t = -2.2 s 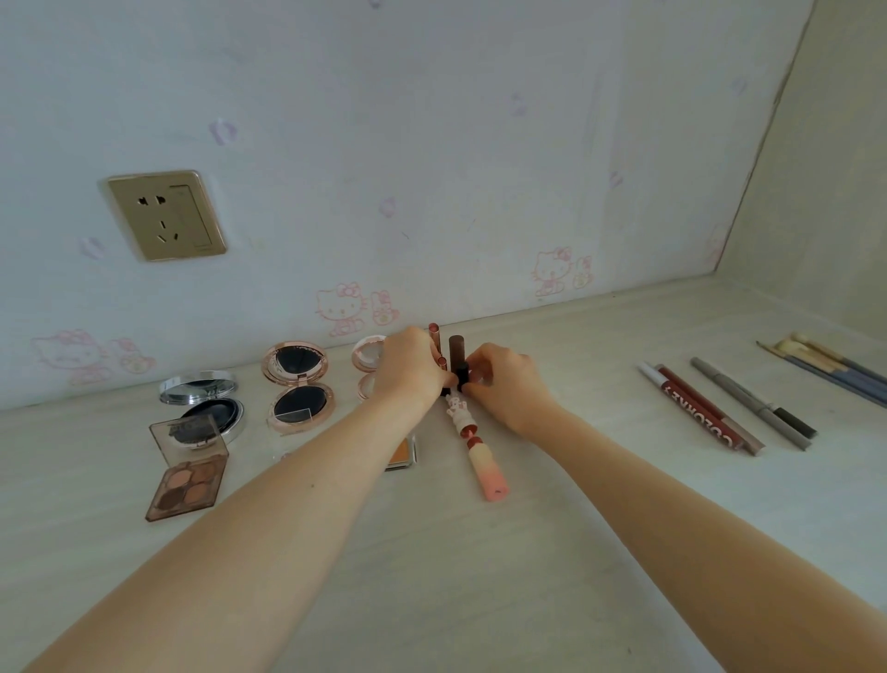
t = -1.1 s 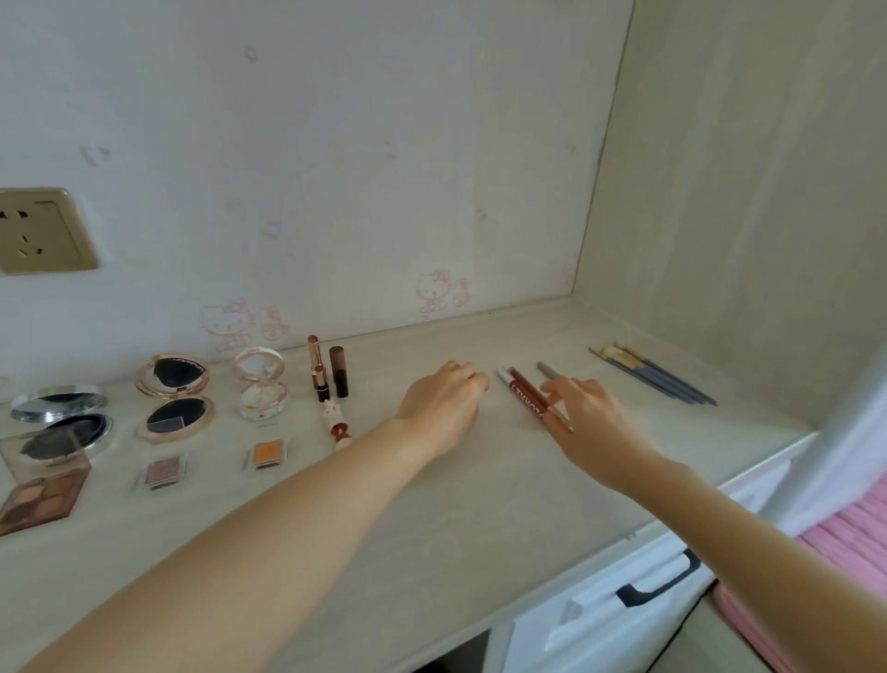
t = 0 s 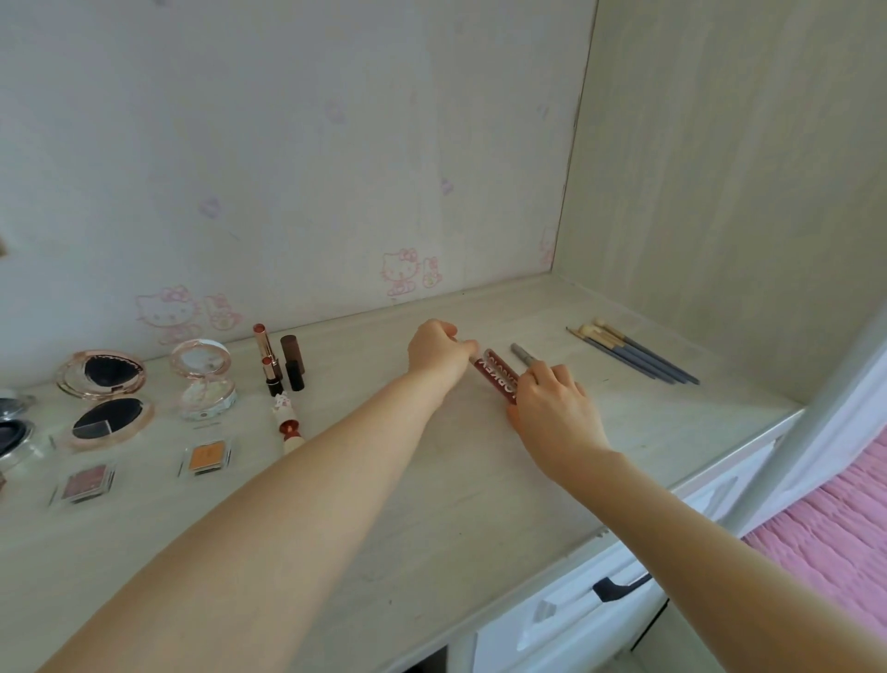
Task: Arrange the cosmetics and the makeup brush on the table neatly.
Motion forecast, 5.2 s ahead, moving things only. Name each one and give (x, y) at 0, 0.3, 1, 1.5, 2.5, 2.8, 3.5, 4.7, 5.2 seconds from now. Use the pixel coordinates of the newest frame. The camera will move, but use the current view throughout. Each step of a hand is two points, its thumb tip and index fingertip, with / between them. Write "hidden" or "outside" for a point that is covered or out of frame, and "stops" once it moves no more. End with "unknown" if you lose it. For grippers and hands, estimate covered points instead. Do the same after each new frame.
red Colorkey lip gloss with silver cap: (495, 379) (485, 373) (352, 359) (169, 427) (94, 551) (74, 568) (75, 558) (76, 556) (85, 554)
left hand: (474, 346)/(453, 331) (469, 353)/(451, 335) (353, 347)/(356, 349) (166, 399)/(186, 399) (92, 560)/(122, 519) (92, 583)/(50, 574) (80, 576)/(66, 560) (76, 572)/(78, 547) (80, 573)/(87, 540)
right hand: (523, 403)/(523, 385) (499, 398)/(516, 382) (363, 389)/(388, 385) (180, 486)/(214, 475) (155, 499)/(165, 540) (153, 512)/(157, 563) (139, 538)/(145, 501) (153, 510)/(151, 551) (150, 519)/(140, 526)

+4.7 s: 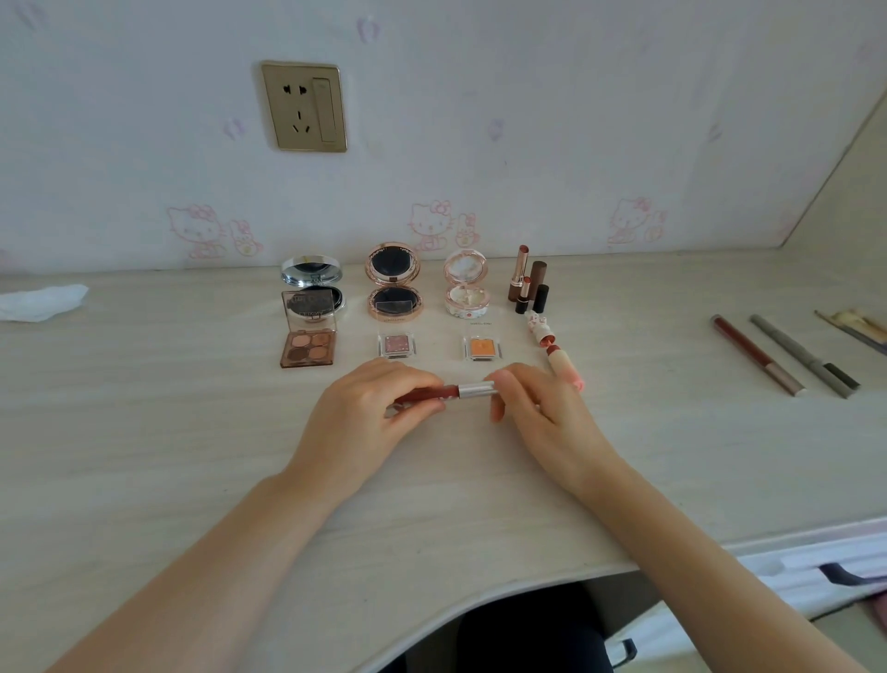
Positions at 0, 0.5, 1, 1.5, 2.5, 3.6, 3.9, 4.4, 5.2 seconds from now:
red Colorkey lip gloss with silver cap: (437, 393) (441, 393) (444, 390) (454, 382) (615, 366) (579, 368) (577, 367) (589, 374) (581, 365)
left hand: (439, 404)/(441, 387) (441, 406)/(445, 383) (437, 403)/(441, 381) (437, 398)/(444, 373) (619, 412)/(632, 377) (618, 414)/(604, 383) (619, 412)/(606, 380) (623, 400)/(610, 363) (729, 350)/(711, 319)
right hand: (495, 374)/(488, 405) (493, 380)/(480, 384) (489, 394)/(482, 365) (520, 364)/(502, 355) (626, 275)/(625, 275) (540, 305)/(549, 308) (538, 307)/(543, 312) (598, 315)/(588, 312) (794, 375)/(796, 369)

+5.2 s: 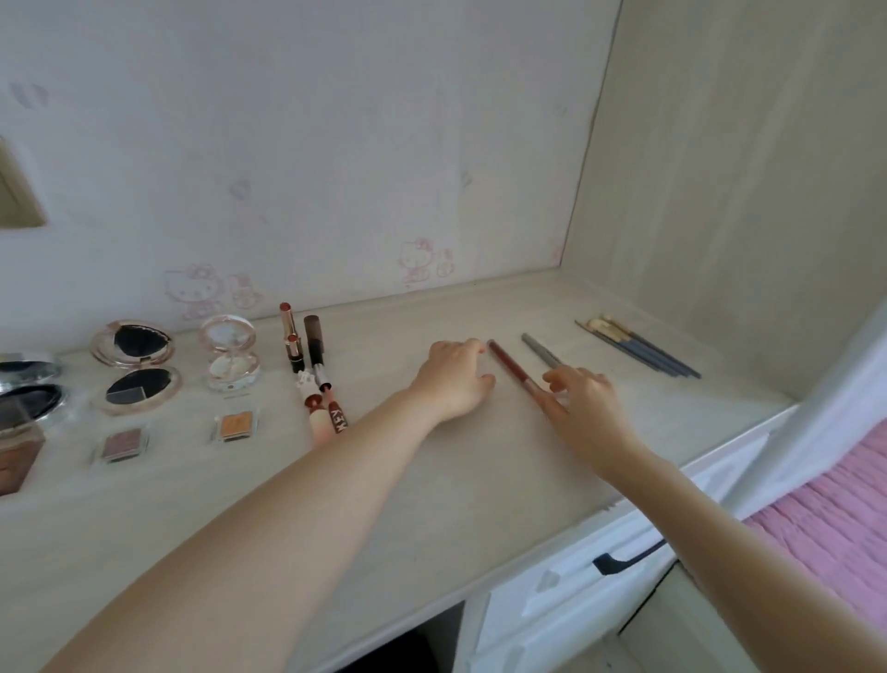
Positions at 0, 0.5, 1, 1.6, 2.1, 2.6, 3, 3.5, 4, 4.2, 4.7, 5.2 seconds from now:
brown Colorkey lip gloss with rose-gold cap: (518, 372) (517, 372) (490, 342) (312, 361) (129, 474) (109, 496) (76, 509) (65, 538) (82, 521) stops
left hand: (491, 373)/(479, 345) (507, 361)/(494, 331) (446, 329)/(444, 314) (243, 355)/(247, 368) (97, 500)/(100, 485) (83, 524)/(98, 493) (62, 518)/(77, 508) (94, 542)/(45, 556) (89, 537)/(80, 520) (86, 537)/(80, 518) (88, 540)/(72, 521) (85, 543)/(66, 534)
right hand: (539, 387)/(546, 380) (534, 394)/(539, 395) (531, 352)/(527, 350) (386, 336)/(366, 374) (222, 415)/(203, 467) (178, 459)/(153, 489) (141, 489)/(119, 499) (127, 524)/(107, 507) (133, 516)/(110, 507) (97, 531)/(106, 502) (141, 520)/(122, 501) (131, 519)/(128, 496)

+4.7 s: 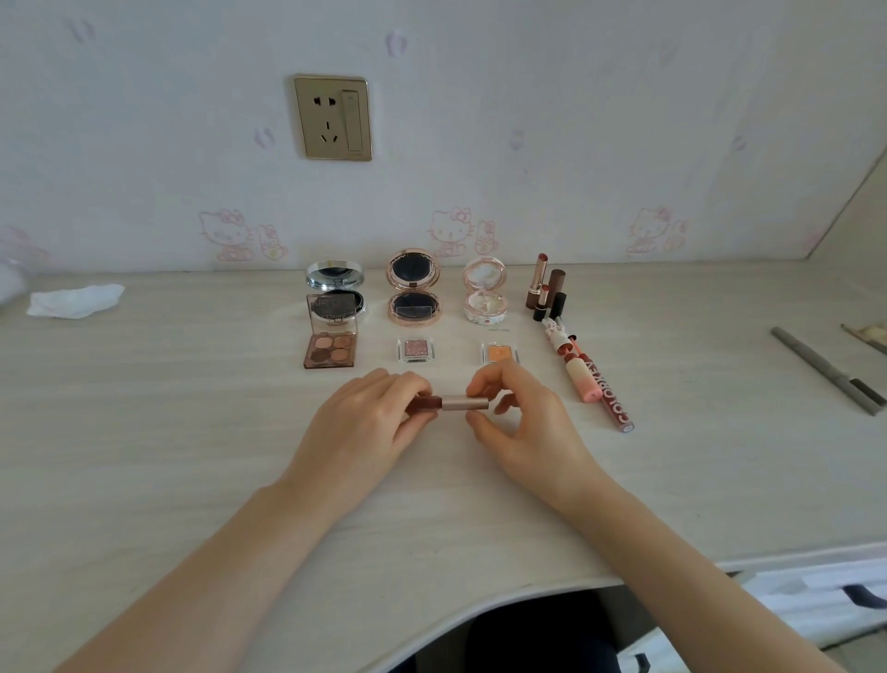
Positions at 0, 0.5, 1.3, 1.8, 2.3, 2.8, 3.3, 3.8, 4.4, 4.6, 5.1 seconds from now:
brown Colorkey lip gloss with rose-gold cap: (430, 404) (432, 403) (430, 399) (447, 389) (572, 372) (683, 367) (643, 371) (609, 367) (605, 368) (605, 365) (605, 352)
left hand: (431, 416)/(422, 399) (430, 418)/(420, 407) (429, 409)/(419, 400) (434, 406)/(428, 389) (568, 422)/(582, 396) (704, 449)/(694, 381) (671, 439)/(673, 395) (649, 431)/(641, 397) (649, 425)/(639, 396) (651, 427)/(640, 396) (666, 421)/(651, 389)
right hand: (469, 412)/(466, 394) (470, 409)/(470, 391) (473, 392)/(466, 405) (506, 386)/(496, 371) (609, 312)/(592, 309) (676, 285)/(677, 295) (615, 295)/(621, 311) (577, 312)/(583, 312) (574, 315)/(575, 315) (586, 314)/(580, 317) (652, 339)/(640, 331)

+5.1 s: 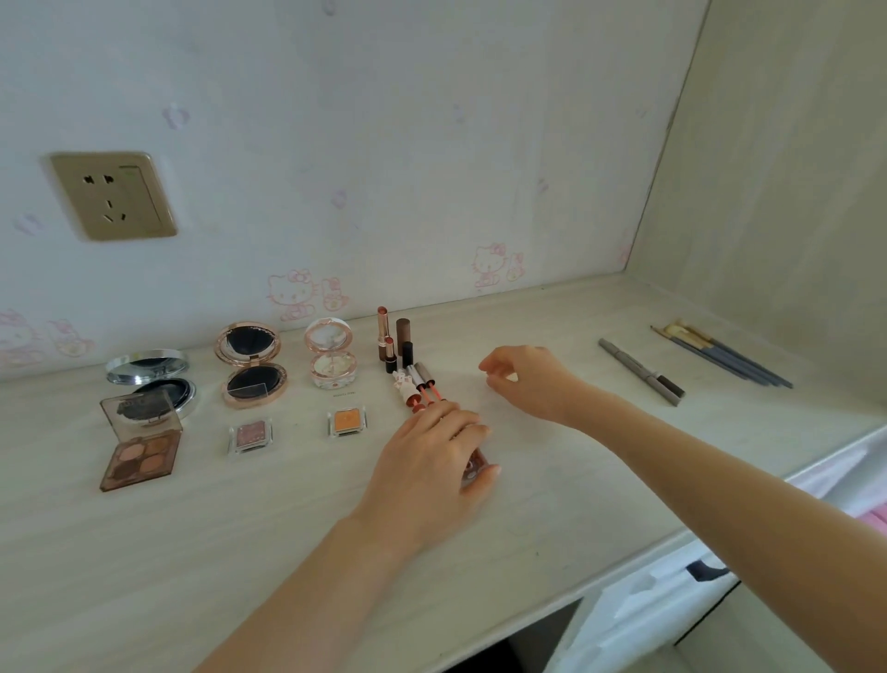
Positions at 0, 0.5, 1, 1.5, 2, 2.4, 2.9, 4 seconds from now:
gray eyebrow pencil: (639, 372) (639, 372) (639, 372) (633, 371) (603, 386) (535, 384) (374, 433) (266, 428)
left hand: (499, 461)/(488, 428) (568, 409)/(570, 392) (610, 370)/(615, 344) (597, 357)/(603, 340) (569, 368)/(568, 369) (491, 379)/(494, 377) (319, 442)/(318, 429) (262, 451)/(268, 435)
right hand: (491, 374)/(482, 367) (636, 401)/(621, 386) (681, 381)/(668, 375) (661, 385)/(651, 378) (639, 391)/(633, 387) (578, 387)/(575, 382) (445, 433)/(423, 415) (318, 499)/(313, 480)

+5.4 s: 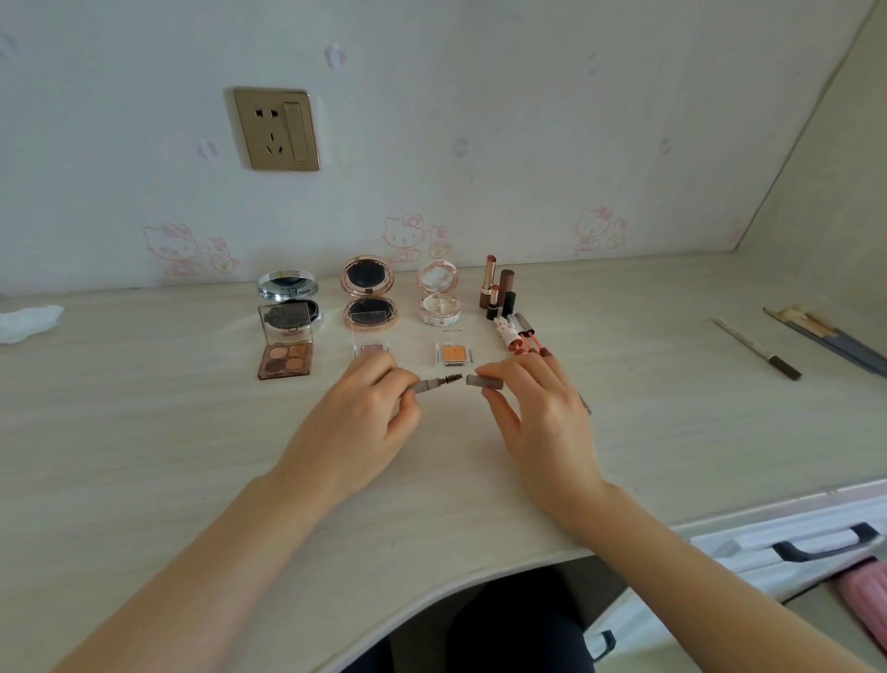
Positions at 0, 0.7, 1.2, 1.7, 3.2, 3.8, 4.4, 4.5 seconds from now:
gray eyebrow pencil: (419, 387) (528, 377) (579, 363) (578, 388) hidden (553, 351) stops
gray eyebrow pencil cap: (485, 382) (589, 344) (612, 344) (603, 355) hidden (560, 356) stops
left hand: (404, 390)/(410, 390) (547, 356)/(553, 340) (596, 335)/(583, 302) (594, 352)/(581, 344) (647, 364)/(632, 344) (719, 343)/(740, 319) (717, 337)/(721, 345) (714, 336)/(717, 343)
right hand: (489, 384)/(485, 374) (589, 353)/(585, 344) (614, 344)/(608, 337) (610, 355)/(601, 344) (674, 341)/(660, 335) (786, 360)/(783, 353) (785, 359)/(777, 364) (780, 357)/(771, 360)

